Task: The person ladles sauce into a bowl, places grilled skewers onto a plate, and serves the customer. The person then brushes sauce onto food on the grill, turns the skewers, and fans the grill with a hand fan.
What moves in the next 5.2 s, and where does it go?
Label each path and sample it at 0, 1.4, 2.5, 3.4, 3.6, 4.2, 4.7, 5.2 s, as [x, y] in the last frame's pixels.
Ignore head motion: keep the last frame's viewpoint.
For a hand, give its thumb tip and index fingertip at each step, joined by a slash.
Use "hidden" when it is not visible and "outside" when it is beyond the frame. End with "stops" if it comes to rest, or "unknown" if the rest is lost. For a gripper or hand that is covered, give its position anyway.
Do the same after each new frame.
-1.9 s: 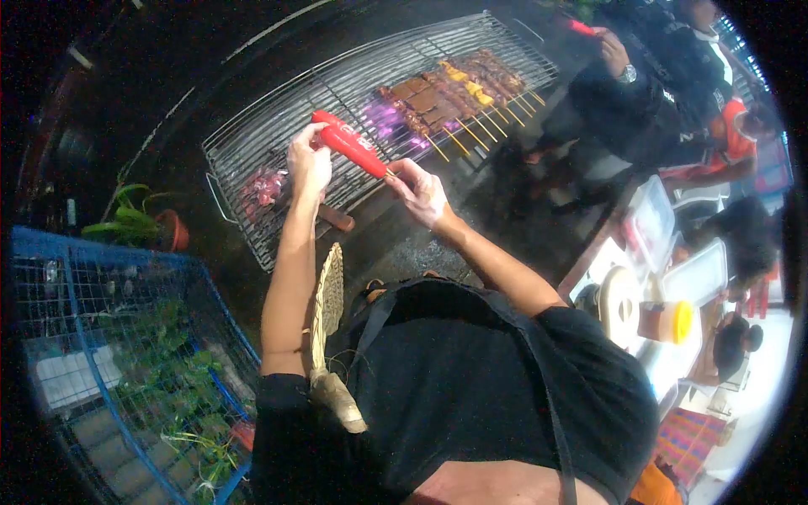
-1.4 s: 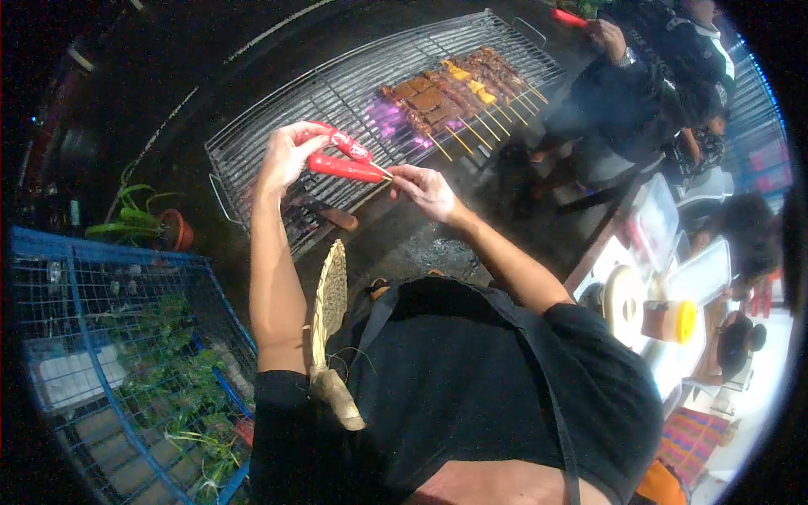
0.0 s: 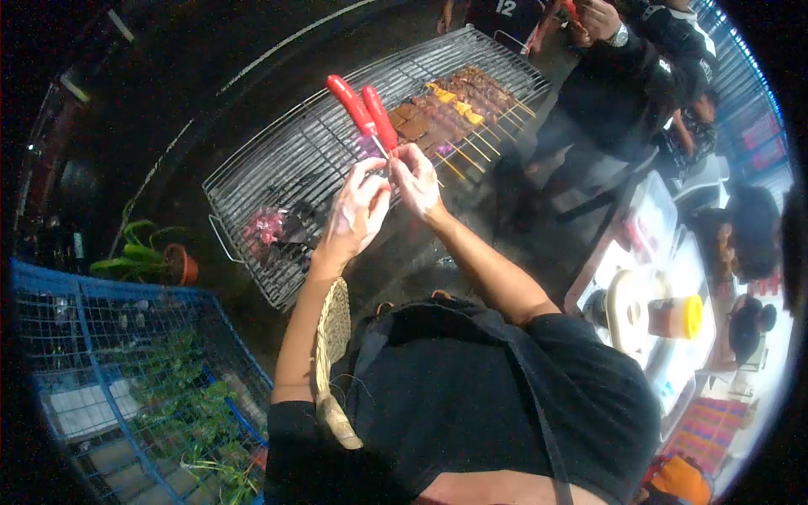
pair of red hotdog skewers: [367, 114] [653, 149] [681, 185] [672, 196] [672, 196] [672, 196] [655, 198] [648, 200]
bunch of yellow meat skewers: hidden [704, 220] [704, 220] [704, 220] [704, 220] [687, 205] [678, 212] [699, 205]
woven straw hand fan: [332, 335] [594, 306] [587, 357] [570, 360] [604, 350] [588, 337] [608, 344] [615, 348]
left hand: [382, 187]/[386, 181] [624, 187]/[623, 181] [593, 216]/[563, 220] [556, 222]/[545, 223] [609, 199]/[601, 201] [615, 224]/[609, 221] [611, 223]/[611, 218] [620, 232]/[614, 229]
right hand: [394, 161]/[394, 160] [631, 179]/[620, 174] [655, 196]/[651, 191] [632, 201]/[631, 195] [629, 201]/[621, 204] [707, 236]/[708, 225] [695, 231]/[693, 222] [706, 235]/[707, 228]

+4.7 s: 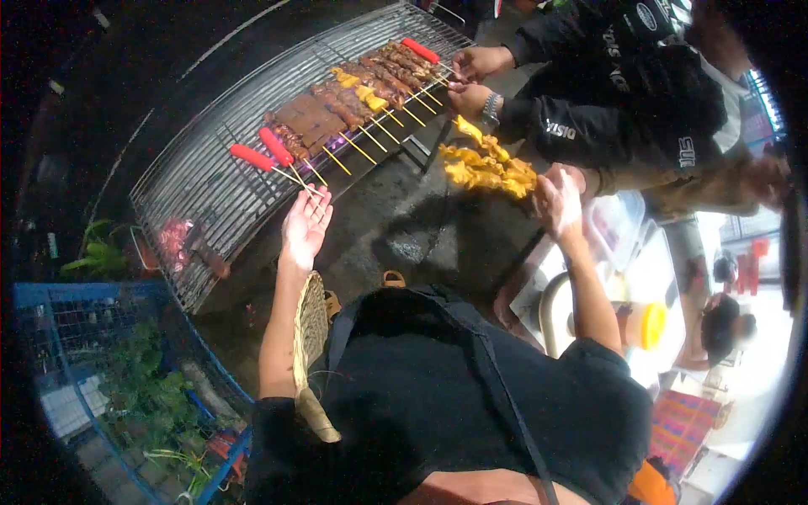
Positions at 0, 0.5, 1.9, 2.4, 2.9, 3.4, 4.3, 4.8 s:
pair of red hotdog skewers: [264, 151] [270, 156] [284, 135] stops
bunch of yellow meat skewers: [487, 165] [495, 139] [255, 165] stops
woven straw hand fan: [311, 335] [328, 344] [219, 348] [218, 340] [203, 373] [419, 170] [554, 79] [537, 144]
left hand: [302, 192]/[312, 188] [308, 200]/[316, 200] [276, 241]/[289, 226] [241, 195]/[249, 181] [166, 176]/[163, 163] [71, 256]/[59, 231] [349, 371]/[345, 368] [163, 251]/[154, 246]
right hand: [543, 193]/[540, 180] [554, 194]/[554, 182] [364, 158]/[368, 161] [370, 161]/[370, 159] [214, 353]/[184, 336] [413, 174]/[394, 118] [534, 119]/[529, 111] [571, 164]/[562, 132]

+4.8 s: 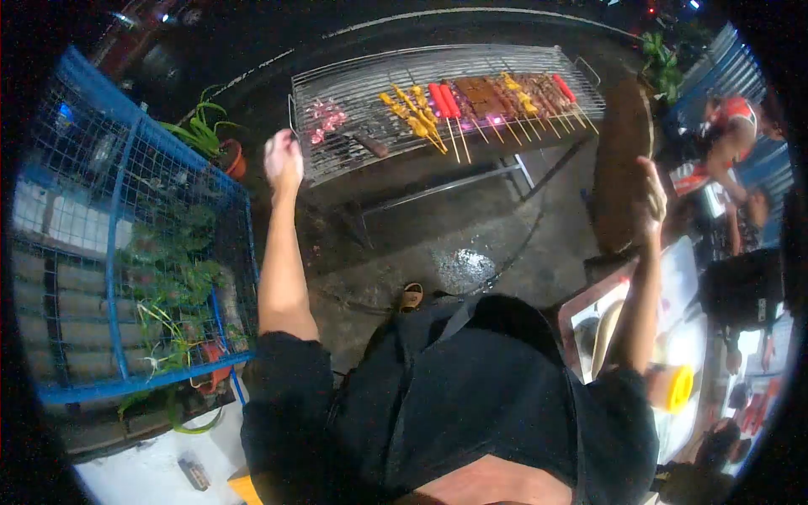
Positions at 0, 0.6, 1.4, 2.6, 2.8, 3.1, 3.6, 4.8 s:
woven straw hand fan: [625, 164] [522, 142] [614, 278] [608, 149] [603, 156] [603, 210] [593, 232] [597, 270]
clear plastic container lid: hidden hidden [721, 357] [687, 327] [686, 339] [681, 375] [677, 375] [674, 372]
left hand: [297, 138]/[289, 131] [315, 129]/[307, 132] [643, 280]/[635, 287] [644, 227]/[634, 211] [632, 251]/[625, 222] [642, 323]/[633, 287] [638, 328]/[631, 312] [646, 367]/[642, 347]
right hand: [644, 183]/[642, 160] [583, 191]/[580, 162] [659, 341]/[664, 334] [676, 359]/[674, 361] [680, 375]/[676, 378] [672, 409]/[672, 410] stops

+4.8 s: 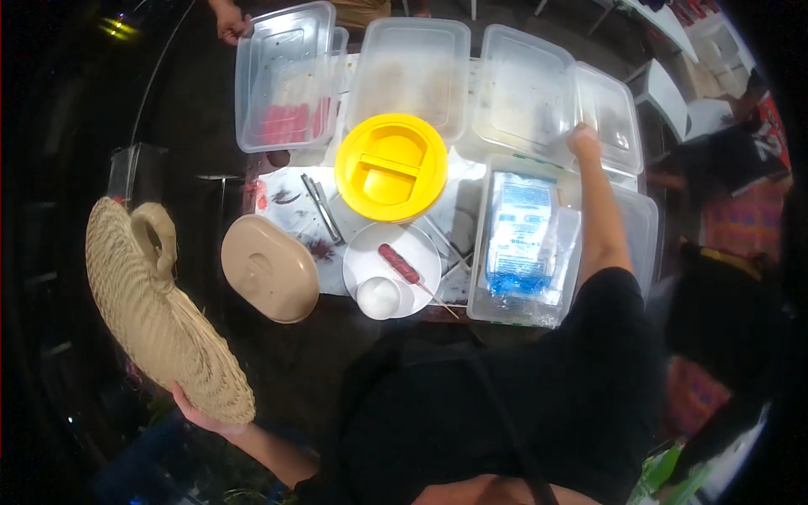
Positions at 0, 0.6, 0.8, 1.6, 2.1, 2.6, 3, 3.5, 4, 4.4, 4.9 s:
woven straw hand fan: [164, 316] [186, 304] [184, 324] [370, 216] [581, 268] [564, 263] [564, 263] [564, 263] [564, 263] [564, 263] hidden
clear plastic container lid: [526, 92] [336, 175] [336, 175] [336, 175] [336, 175] [336, 175] [336, 175] [336, 175] [336, 175] hidden hidden
single red hotdog skewer: [321, 117] [321, 117] [321, 117] [321, 117] [321, 117] [321, 117] [321, 117] [321, 117] [321, 117] [208, 128] [177, 132]
left hand: [175, 384]/[185, 348] [191, 377]/[201, 346] [194, 395]/[203, 361] [295, 346]/[289, 323] [368, 441]/[379, 418] [259, 460]/[267, 446] [184, 415]/[182, 409] [182, 358]/[187, 357] [183, 374]/[185, 371] [177, 378]/[178, 373] [122, 371]/[122, 366]
right hand: [576, 132]/[577, 128] [442, 150]/[434, 131] [457, 124]/[461, 98] [639, 273]/[548, 137] [638, 308]/[644, 291] [202, 393]/[195, 377] [164, 393]/[163, 386] [122, 271]/[121, 262] [133, 276]/[131, 269] [127, 217]/[125, 212] [111, 250]/[103, 249]

